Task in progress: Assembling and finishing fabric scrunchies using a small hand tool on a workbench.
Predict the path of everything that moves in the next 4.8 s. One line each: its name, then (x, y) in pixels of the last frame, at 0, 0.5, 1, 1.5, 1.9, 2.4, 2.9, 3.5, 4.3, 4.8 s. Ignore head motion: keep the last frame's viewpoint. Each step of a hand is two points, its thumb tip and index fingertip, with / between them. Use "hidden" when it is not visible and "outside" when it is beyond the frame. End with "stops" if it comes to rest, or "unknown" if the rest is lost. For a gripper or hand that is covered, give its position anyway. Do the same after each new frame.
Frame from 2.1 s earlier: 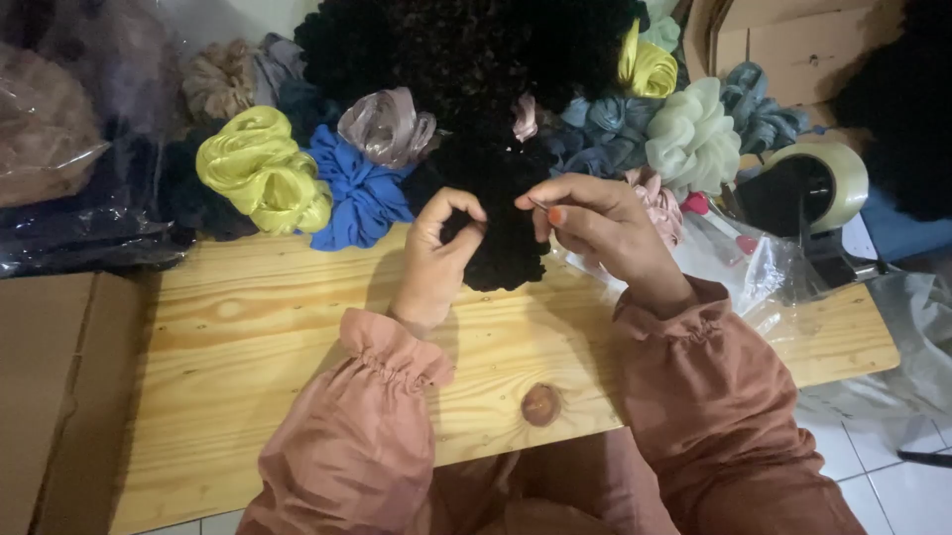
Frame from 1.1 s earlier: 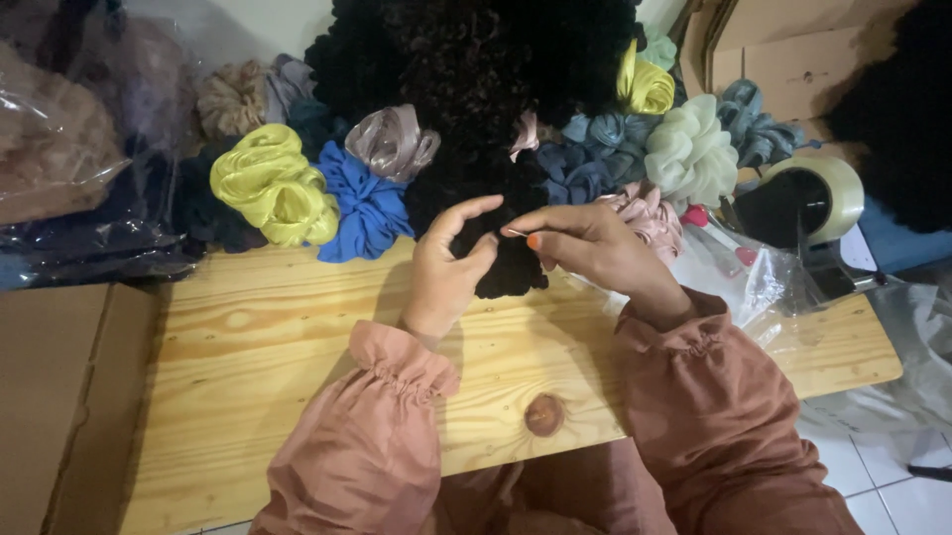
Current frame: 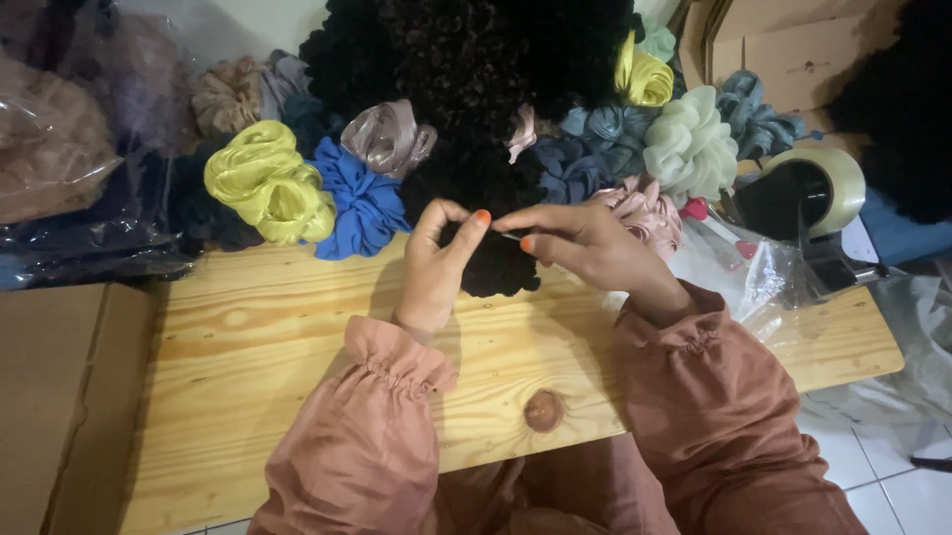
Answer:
small metal thread snips: (513, 238) (517, 233) (523, 225) (516, 231) (524, 244) (524, 229) (533, 237) (547, 231) (547, 229) (538, 217)
left hand: (479, 214)/(473, 216) (481, 227)/(463, 218) (484, 231)/(467, 212) (476, 223)/(464, 220) (465, 234)/(460, 212) (478, 212)/(480, 228) (487, 232)/(465, 239) (485, 238)/(465, 238) (496, 243)/(475, 235) (496, 245)/(474, 231)
right hand: (525, 243)/(499, 223) (528, 235)/(505, 223) (534, 234)/(508, 213) (530, 237)/(502, 223) (532, 249)/(508, 244) (537, 232)/(509, 217) (540, 239)/(515, 232) (559, 239)/(532, 229) (555, 229)/(527, 221) (548, 214)/(526, 213)

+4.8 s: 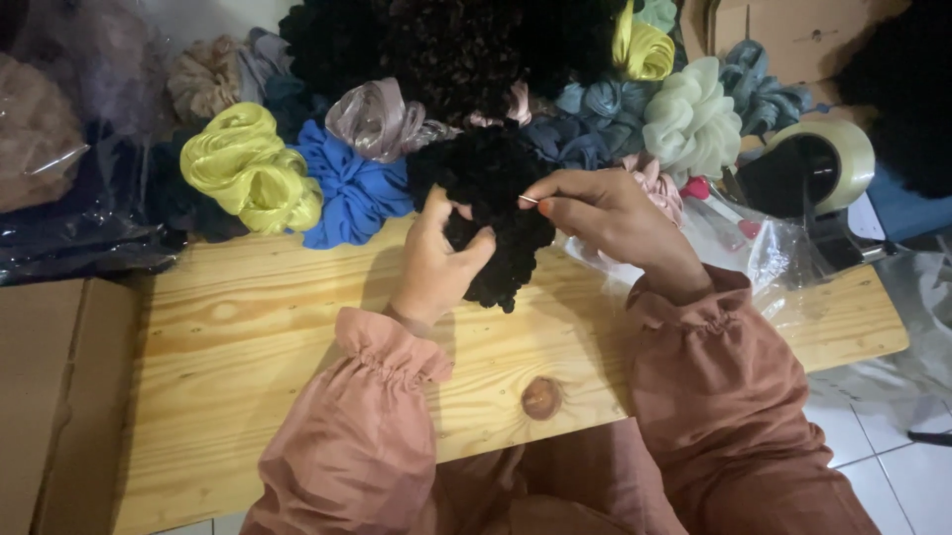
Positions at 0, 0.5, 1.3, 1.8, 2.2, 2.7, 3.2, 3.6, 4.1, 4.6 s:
small metal thread snips: (533, 201) (526, 218) (524, 215) (519, 212) (541, 199) (540, 217) (520, 232) (554, 208) (529, 217) (523, 237)
left hand: (490, 231)/(467, 217) (478, 221)/(450, 193) (485, 221)/(459, 206) (485, 232)/(474, 212) (468, 231)/(460, 203) (477, 218)/(462, 214) (481, 207)/(465, 218) (493, 236)/(473, 220) (498, 237)/(482, 218) (486, 209)/(466, 216)
right hand: (543, 198)/(520, 197) (535, 216)/(505, 209) (535, 218)/(510, 204) (527, 215)/(506, 206) (547, 203)/(524, 194) (545, 221)/(519, 208) (532, 235)/(507, 222) (564, 216)/(530, 195) (543, 225)/(515, 206) (535, 242)/(512, 227)

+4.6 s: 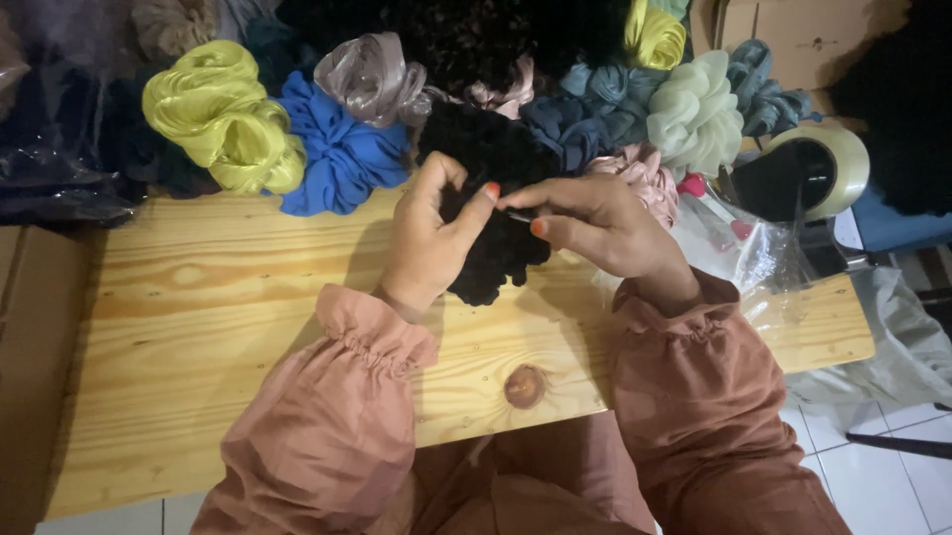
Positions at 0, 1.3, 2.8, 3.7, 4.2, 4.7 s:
small metal thread snips: (524, 218) (514, 234) (523, 216) (515, 206) (538, 201) (531, 230)
left hand: (485, 187)/(462, 193) (475, 197)/(446, 176) (450, 183)/(434, 165) (477, 214)/(457, 177) (447, 209)/(434, 161) (471, 200)/(453, 184)
right hand: (537, 225)/(513, 208) (521, 236)/(494, 217) (535, 221)/(513, 174) (525, 213)/(504, 202) (544, 208)/(518, 190) (531, 229)/(506, 215)

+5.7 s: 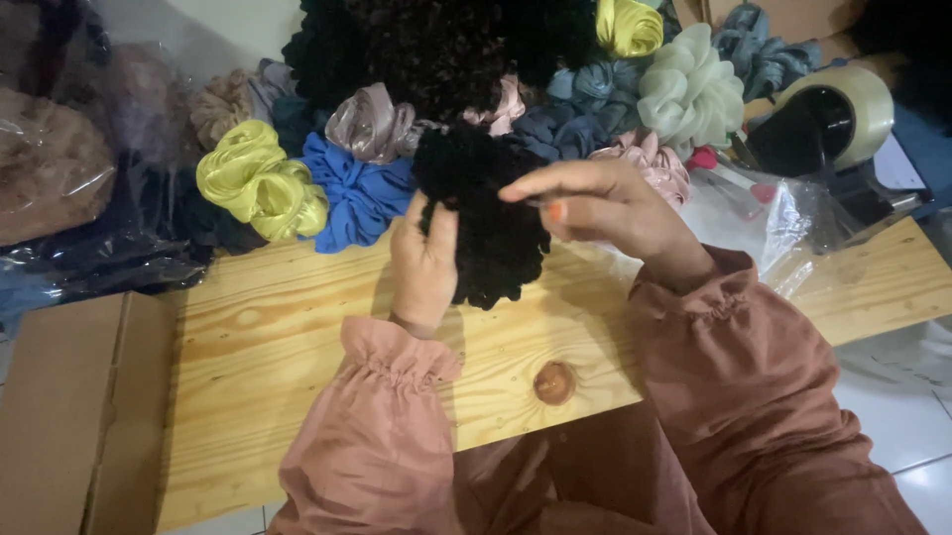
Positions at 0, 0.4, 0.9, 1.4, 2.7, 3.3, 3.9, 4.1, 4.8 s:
small metal thread snips: (540, 204) (520, 223) (512, 222) (524, 210) (514, 221) (514, 215) (516, 206) (516, 206) (518, 217)
left hand: (438, 189)/(453, 185) (453, 198)/(464, 195) (464, 199)/(474, 202) (469, 228)/(480, 217) (471, 209)/(472, 202) (468, 210)/(464, 216) (437, 214)/(415, 196) (427, 216)/(394, 181) (477, 223)/(457, 195)
right hand: (552, 210)/(513, 193) (541, 226)/(509, 213) (525, 222)/(494, 226) (540, 216)/(506, 205) (526, 223)/(492, 210) (527, 218)/(502, 205) (525, 209)/(503, 198) (526, 209)/(504, 204) (535, 222)/(501, 208)

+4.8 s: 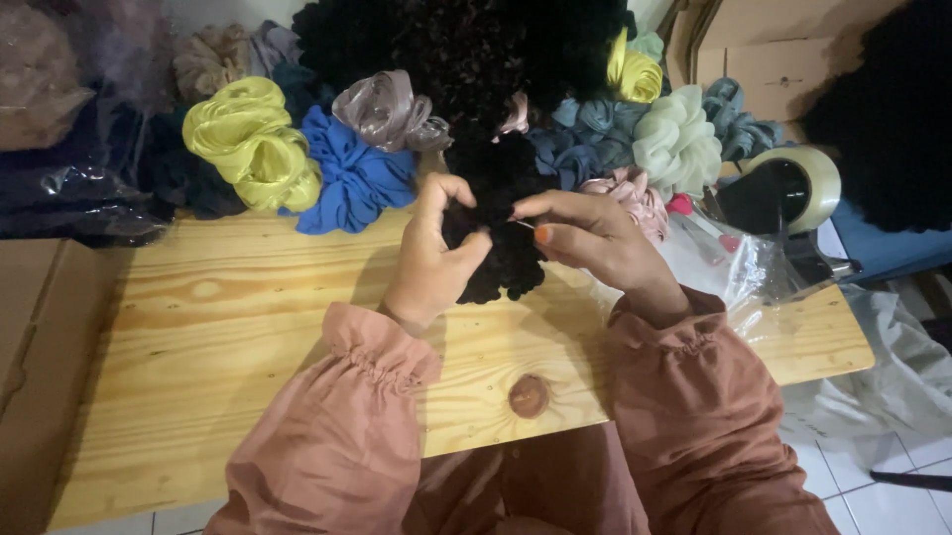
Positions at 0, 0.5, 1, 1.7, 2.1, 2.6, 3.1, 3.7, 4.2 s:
black ruffled scrunchie: (492, 215) (493, 215) (484, 220) (473, 202) (477, 205) (479, 212) stops
small metal thread snips: (528, 226) (549, 208) (510, 210) (499, 213) (511, 209) (509, 216) (506, 194) (503, 203) (500, 204)
left hand: (481, 226)/(468, 195) (471, 234)/(477, 190) (473, 211)/(460, 214) (464, 208)/(442, 200) (467, 214)/(446, 201) (466, 201)/(441, 213) (467, 210)/(441, 213) stops
right hand: (543, 233)/(513, 215) (559, 215)/(527, 191) (524, 207)/(493, 200) (517, 218)/(488, 208) (528, 210)/(498, 208) (527, 222)/(494, 211) (521, 196)/(497, 210) (517, 206)/(497, 208) (511, 206)/(493, 201)

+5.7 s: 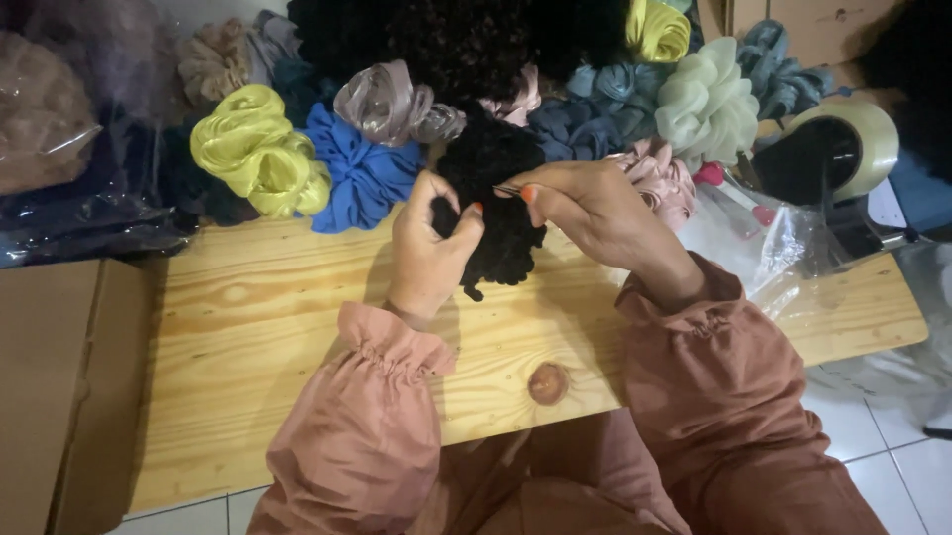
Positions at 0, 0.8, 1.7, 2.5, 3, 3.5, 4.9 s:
black ruffled scrunchie: (489, 204) (474, 199) (467, 200) (475, 201) (488, 215) stops
small metal thread snips: (510, 189) (530, 189) (513, 199) (515, 200) (512, 215) (513, 204) (513, 213)
left hand: (475, 207)/(453, 207) (438, 203)/(420, 187) (453, 193)/(411, 154) (461, 197)/(417, 158) (469, 200)/(439, 173) (476, 213)/(456, 188) (468, 188)/(476, 178)
right hand: (525, 185)/(521, 218) (540, 195)/(518, 193) (524, 202)/(503, 190) (530, 202)/(508, 193) (524, 218)/(498, 204) (529, 207)/(495, 186) (524, 212)/(491, 194)

